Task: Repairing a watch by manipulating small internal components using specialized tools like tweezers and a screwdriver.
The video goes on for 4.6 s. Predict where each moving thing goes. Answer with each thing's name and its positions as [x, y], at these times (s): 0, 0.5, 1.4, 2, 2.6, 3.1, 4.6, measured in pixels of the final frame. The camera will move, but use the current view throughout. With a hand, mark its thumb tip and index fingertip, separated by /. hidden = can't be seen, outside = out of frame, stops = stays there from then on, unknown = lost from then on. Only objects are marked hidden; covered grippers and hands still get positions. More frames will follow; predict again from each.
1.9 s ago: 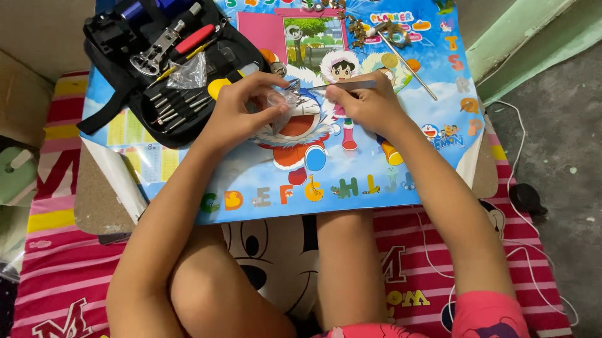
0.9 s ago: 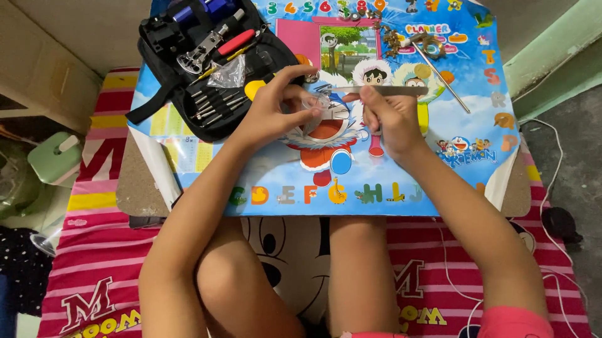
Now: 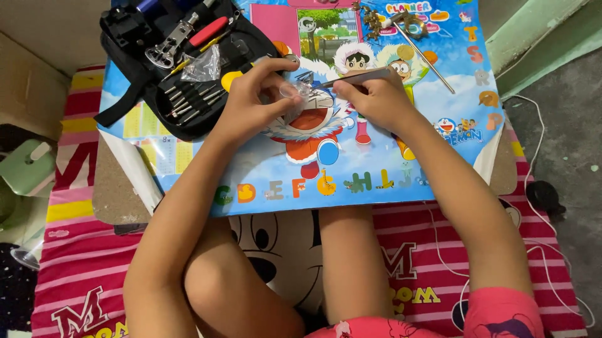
metal tweezers: [355, 79] [352, 81] [370, 68] [368, 70] [350, 83] [357, 78] [352, 85]
left hand: [299, 99]/[297, 69] [299, 97]/[297, 70] [302, 101]/[300, 71] [298, 99]/[297, 76] [297, 98]/[297, 74] [298, 101]/[298, 76] [299, 94]/[286, 48]
right hand: [336, 86]/[338, 93] [337, 85]/[338, 96] [359, 67]/[369, 110] [349, 76]/[350, 82] [335, 83]/[351, 100] [342, 82]/[346, 107] [335, 90]/[333, 90]

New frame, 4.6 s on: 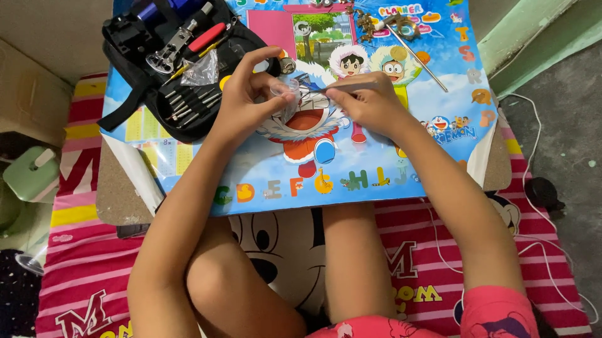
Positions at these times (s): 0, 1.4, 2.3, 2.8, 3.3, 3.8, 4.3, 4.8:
metal tweezers: [346, 87] [358, 83] [356, 84] [355, 81] [344, 77] [331, 68] [340, 70] [341, 72]
left hand: [294, 96]/[281, 53] [297, 104]/[284, 79] [298, 105]/[281, 86] [289, 94]/[286, 81] [296, 105]/[288, 83] [294, 110]/[290, 86] [294, 109]/[290, 83] [298, 107]/[288, 86]
right hand: [330, 92]/[328, 92] [348, 89]/[373, 109] [344, 94]/[368, 111] [340, 87]/[361, 109] [333, 85]/[356, 109] [324, 79]/[342, 103] [333, 75]/[349, 104] [332, 79]/[350, 106]

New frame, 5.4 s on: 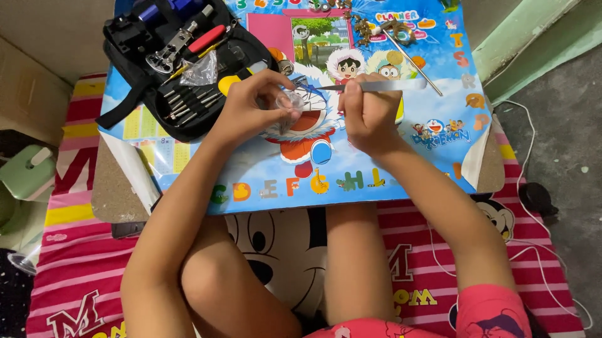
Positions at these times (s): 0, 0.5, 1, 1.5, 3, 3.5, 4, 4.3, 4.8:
metal tweezers: [371, 86] [347, 95] [361, 87] [335, 90] [367, 95] [344, 90] [353, 119] [343, 130] [343, 131]
left hand: [297, 113]/[294, 87] [299, 116]/[296, 88] [290, 100]/[284, 80] [292, 95]/[286, 78] [299, 113]/[300, 85] [295, 105]/[291, 86] [290, 99]/[288, 74] [287, 101]/[288, 76] [293, 103]/[292, 79]
right hand: [351, 82]/[343, 111] [328, 92]/[333, 111] [336, 89]/[352, 120] [322, 92]/[342, 119] [341, 83]/[341, 120] [327, 90]/[340, 112] [332, 134]/[351, 140] [322, 143]/[344, 148] [324, 144]/[339, 151]

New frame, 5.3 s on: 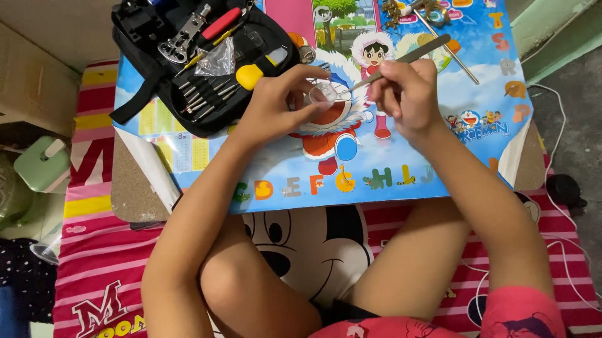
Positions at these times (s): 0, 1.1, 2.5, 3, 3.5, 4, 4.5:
metal tweezers: [397, 63] [396, 51] hidden [393, 69] [399, 68] [395, 42] [384, 74]
small clear plastic bag of pins: [320, 99] [315, 95] hidden [334, 83] [334, 83] [334, 86] [313, 99]
right hand: [382, 66]/[368, 95] [381, 44]/[361, 67] [366, 79]/[373, 91] [376, 70]/[364, 89] [384, 65]/[384, 102] [372, 52]/[381, 77] [358, 78]/[358, 91]

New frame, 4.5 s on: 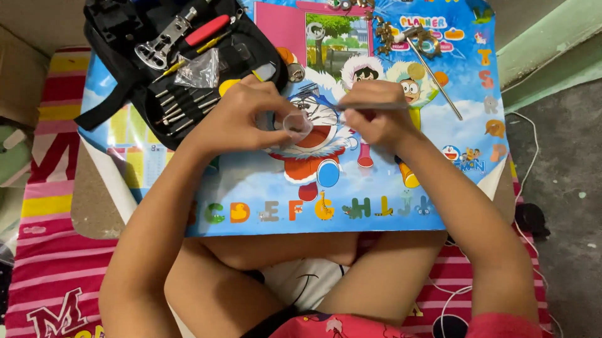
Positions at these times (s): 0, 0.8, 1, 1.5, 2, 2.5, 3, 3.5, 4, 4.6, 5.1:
metal tweezers: [369, 105] [359, 107] [361, 102] [358, 107] [388, 102] [372, 110] [334, 155] [314, 197] [307, 201] [335, 193] [369, 138]
small clear plastic bag of pins: [294, 125] [278, 106] [280, 108] [283, 110] [296, 127] [296, 128] [283, 105] [285, 106] [286, 110] [292, 114] [296, 119]
left hand: [301, 137]/[301, 122] [286, 106]/[283, 103] [288, 109]/[285, 104] [291, 112]/[288, 109] [301, 135]/[302, 118] [301, 139]/[302, 118] [291, 104]/[285, 100] [293, 104]/[284, 102] [294, 109]/[286, 104] [304, 122]/[283, 114] [304, 128]/[296, 112]
right hand: [343, 106]/[342, 118] [341, 111]/[345, 122] [343, 108]/[352, 124] [340, 108]/[359, 128] [362, 101]/[357, 131] [355, 111]/[347, 136] [311, 163]/[325, 168] [294, 193]/[316, 199] [289, 199]/[317, 203] [306, 183]/[328, 193] [351, 129]/[347, 153]

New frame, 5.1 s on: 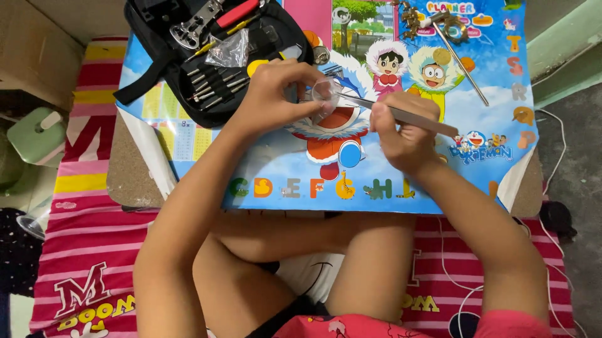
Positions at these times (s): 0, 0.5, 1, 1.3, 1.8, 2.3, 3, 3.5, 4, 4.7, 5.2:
metal tweezers: [397, 114] [398, 123] [423, 107] [408, 128] [397, 137] [397, 141] [395, 144] [393, 137] [443, 90] [408, 94] [399, 67]
small clear plastic bag of pins: [324, 97] [318, 95] [318, 102] [318, 92] [324, 101] [324, 104] [323, 104] [325, 104] [325, 106] [326, 104] [316, 108]
left hand: [331, 105]/[325, 89] [324, 94]/[320, 86] [328, 94]/[321, 90] [319, 81]/[322, 87] [326, 103]/[326, 91] [332, 111]/[328, 97] [333, 110]/[325, 97] [334, 113]/[328, 98] [331, 112]/[329, 95] [332, 111]/[330, 96] [331, 107]/[307, 109]
right hand: [380, 103]/[374, 130] [392, 96]/[408, 115] [400, 97]/[427, 127] [381, 131]/[418, 143] [379, 141]/[413, 145] [377, 144]/[400, 155] [373, 146]/[399, 154] [371, 138]/[408, 148] [425, 80]/[418, 122] [393, 80]/[381, 119] [391, 57]/[378, 91]

